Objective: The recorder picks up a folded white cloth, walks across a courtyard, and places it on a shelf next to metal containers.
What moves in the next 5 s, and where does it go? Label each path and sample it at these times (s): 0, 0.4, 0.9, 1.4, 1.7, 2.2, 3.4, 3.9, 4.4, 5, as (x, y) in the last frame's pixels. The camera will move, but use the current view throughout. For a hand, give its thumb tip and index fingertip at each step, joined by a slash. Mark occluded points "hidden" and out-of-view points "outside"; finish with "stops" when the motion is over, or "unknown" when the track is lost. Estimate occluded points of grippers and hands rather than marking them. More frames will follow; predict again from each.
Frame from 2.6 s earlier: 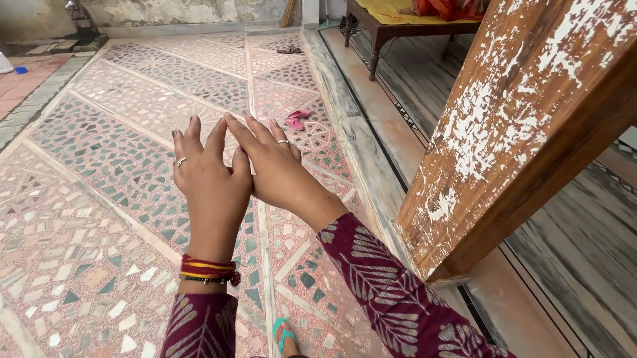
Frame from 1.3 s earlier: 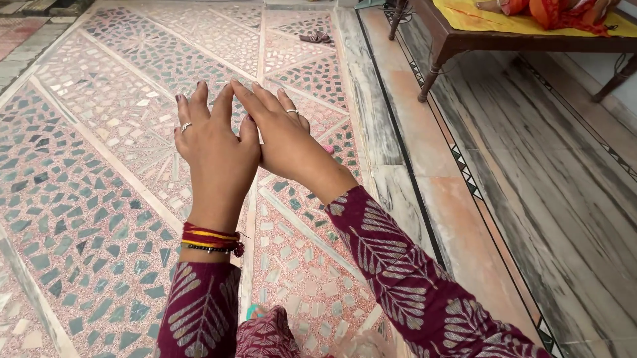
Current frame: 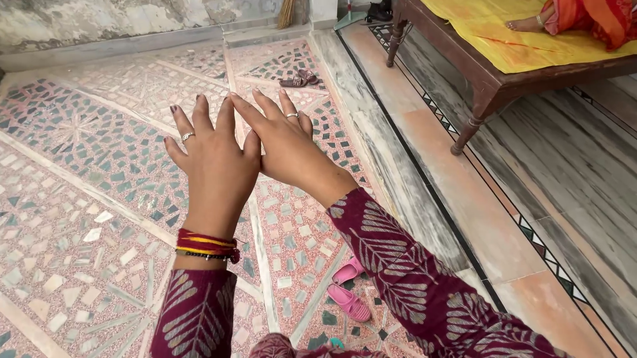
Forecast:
left hand: (253, 137)/(227, 98) (237, 98)/(218, 62) (217, 56)/(203, 21) (243, 35)/(230, 6) (260, 24)/outside (292, 15)/outside (349, 26)/outside (344, 37)/(334, 10) (344, 46)/(332, 18) (337, 89)/(321, 64)
right hand: (254, 155)/(234, 100) (237, 113)/(224, 61) (220, 70)/(208, 18) (244, 49)/(235, 7) (260, 39)/outside (291, 29)/outside (346, 42)/(343, 2) (339, 56)/(338, 14) (342, 61)/(336, 22) (335, 99)/(323, 64)

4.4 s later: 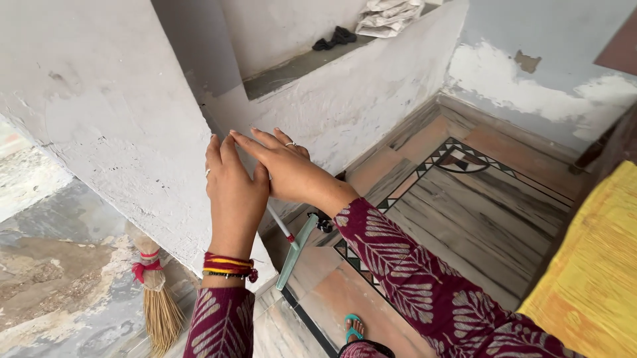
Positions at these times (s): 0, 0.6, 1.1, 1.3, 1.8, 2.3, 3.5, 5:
left hand: (260, 165)/(227, 135) (276, 234)/(237, 208) (296, 269)/(260, 246) (287, 262)/(250, 241) (294, 253)/(242, 238) (303, 257)/(264, 233) (319, 260)/(294, 228) (327, 259)/(301, 233)
right hand: (264, 179)/(235, 135) (277, 241)/(241, 203) (299, 278)/(270, 242) (293, 279)/(264, 246) (292, 272)/(273, 239) (299, 277)/(279, 241) (318, 277)/(298, 247) (325, 275)/(302, 247)

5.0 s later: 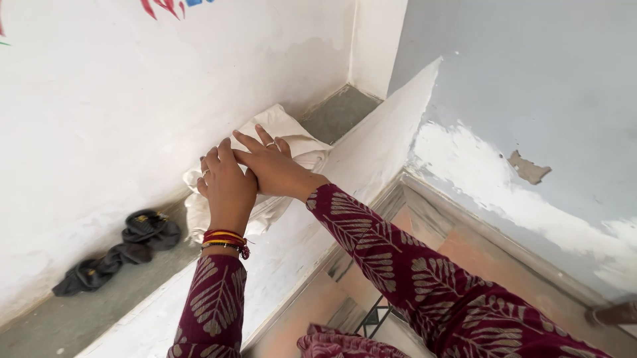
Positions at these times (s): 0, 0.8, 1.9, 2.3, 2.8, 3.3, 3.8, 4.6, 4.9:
folded white sack cloth: (257, 171) (257, 171) (257, 171) (257, 171) (271, 218) (281, 311) outside hidden hidden
left hand: (252, 168)/(226, 141) (248, 185)/(216, 146) (259, 244)/(226, 208) (255, 245)/(234, 216) (241, 239)/(239, 235) (212, 233)/(220, 227) (118, 297)/(128, 276) outside unknown
right hand: (250, 184)/(226, 155) (247, 205)/(222, 165) (260, 218)/(233, 198) (264, 225)/(245, 212) (265, 228)/(256, 225) (258, 213)/(243, 207) (178, 240)/(165, 245) outside unknown

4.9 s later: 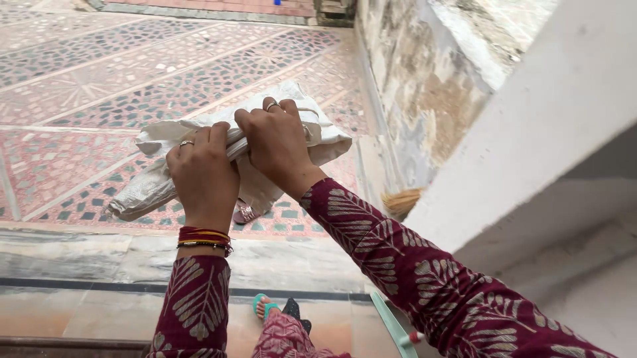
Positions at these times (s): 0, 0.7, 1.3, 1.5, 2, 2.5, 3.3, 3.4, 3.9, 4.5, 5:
folded white sack cloth: (237, 147) (294, 66) (409, 18) (434, 5) outside outside outside outside outside outside outside
left hand: (224, 152)/(225, 129) (271, 87)/(266, 66) (364, 48)/(365, 48) (383, 39)/(386, 36) (405, 15)/(408, 3) outside outside outside outside outside outside
right hand: (255, 141)/(250, 135) (297, 67)/(287, 63) (384, 33)/(384, 27) (405, 19)/(406, 11) outside outside outside outside outside outside outside

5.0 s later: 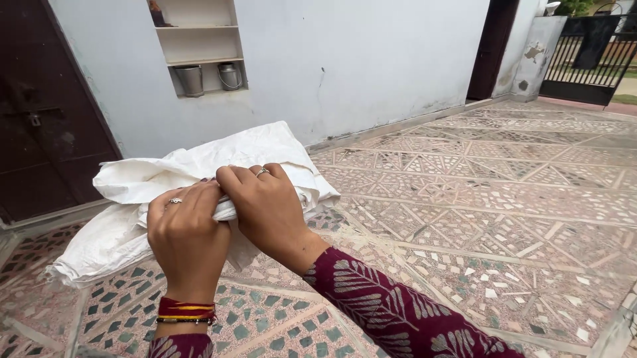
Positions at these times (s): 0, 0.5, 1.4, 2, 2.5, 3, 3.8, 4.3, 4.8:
folded white sack cloth: (199, 194) (171, 147) (160, 92) (159, 49) (149, 26) outside outside outside outside
left hand: (205, 204)/(218, 186) (175, 156)/(183, 142) (164, 104)/(169, 92) (161, 54)/(166, 46) (150, 30)/(155, 25) outside outside outside outside
right hand: (238, 191)/(228, 182) (200, 144)/(190, 136) (187, 92)/(178, 85) (180, 48)/(172, 43) (170, 28)/(161, 22) outside outside outside outside

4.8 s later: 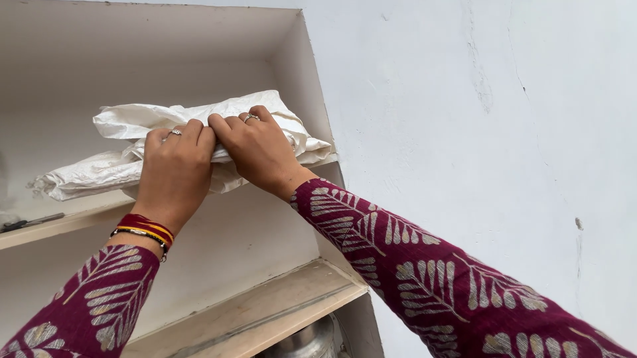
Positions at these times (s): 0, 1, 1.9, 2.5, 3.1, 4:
folded white sack cloth: (194, 144) (175, 152) (169, 151) (163, 144) (159, 148) (157, 152)
left hand: (201, 148)/(206, 141) (180, 151)/(188, 142) (179, 153)/(185, 147) (181, 166)/(175, 120) (175, 176)/(163, 127) (111, 181)/(98, 143)
right hand: (232, 137)/(222, 128) (212, 141)/(205, 127) (217, 151)/(203, 133) (203, 158)/(191, 133) (186, 179)/(171, 136) (118, 213)/(93, 152)

